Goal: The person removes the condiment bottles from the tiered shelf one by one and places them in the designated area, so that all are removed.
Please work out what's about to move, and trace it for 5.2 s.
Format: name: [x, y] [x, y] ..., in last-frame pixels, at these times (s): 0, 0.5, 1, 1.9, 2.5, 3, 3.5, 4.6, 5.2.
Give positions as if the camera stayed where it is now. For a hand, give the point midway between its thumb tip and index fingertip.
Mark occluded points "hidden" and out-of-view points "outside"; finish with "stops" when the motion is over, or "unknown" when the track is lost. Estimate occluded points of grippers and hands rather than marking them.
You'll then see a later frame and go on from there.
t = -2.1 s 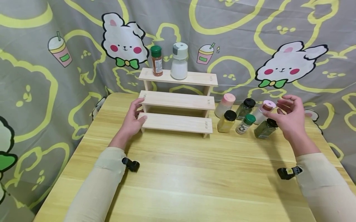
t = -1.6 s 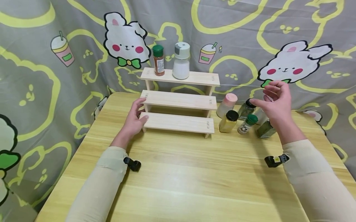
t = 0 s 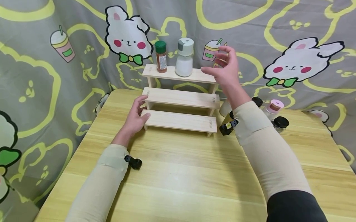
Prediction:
white salt shaker with pale gray-green cap: [185, 58] [185, 58] [184, 58] [186, 59] [197, 60] [209, 67] [224, 76] [241, 112] [241, 130]
right hand: [211, 57] [194, 54] [186, 53] [188, 54] [199, 57] [210, 63] [226, 73] [245, 111] [244, 129]

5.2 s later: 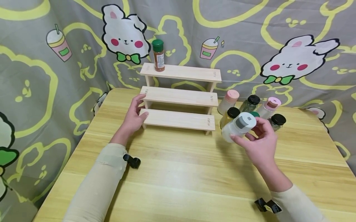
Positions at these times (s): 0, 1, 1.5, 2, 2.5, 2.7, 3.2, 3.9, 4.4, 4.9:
white salt shaker with pale gray-green cap: [238, 128] [231, 138] [229, 141] [226, 140] stops
right hand: [242, 127] [235, 138] [233, 140] [234, 136] [236, 121] [233, 112] [216, 92] [199, 70] [186, 60] [173, 56]

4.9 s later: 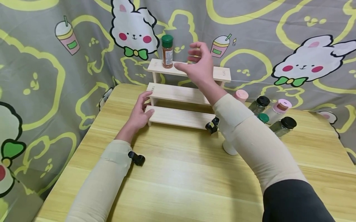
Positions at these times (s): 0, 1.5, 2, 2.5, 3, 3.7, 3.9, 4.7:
red spice bottle with green cap: [167, 52] [170, 51] [181, 47] [195, 50] [214, 54] [246, 72] [256, 83] [268, 121]
right hand: [183, 53] [169, 49] [181, 46] [194, 49] [213, 52] [246, 71] [257, 80] [271, 121]

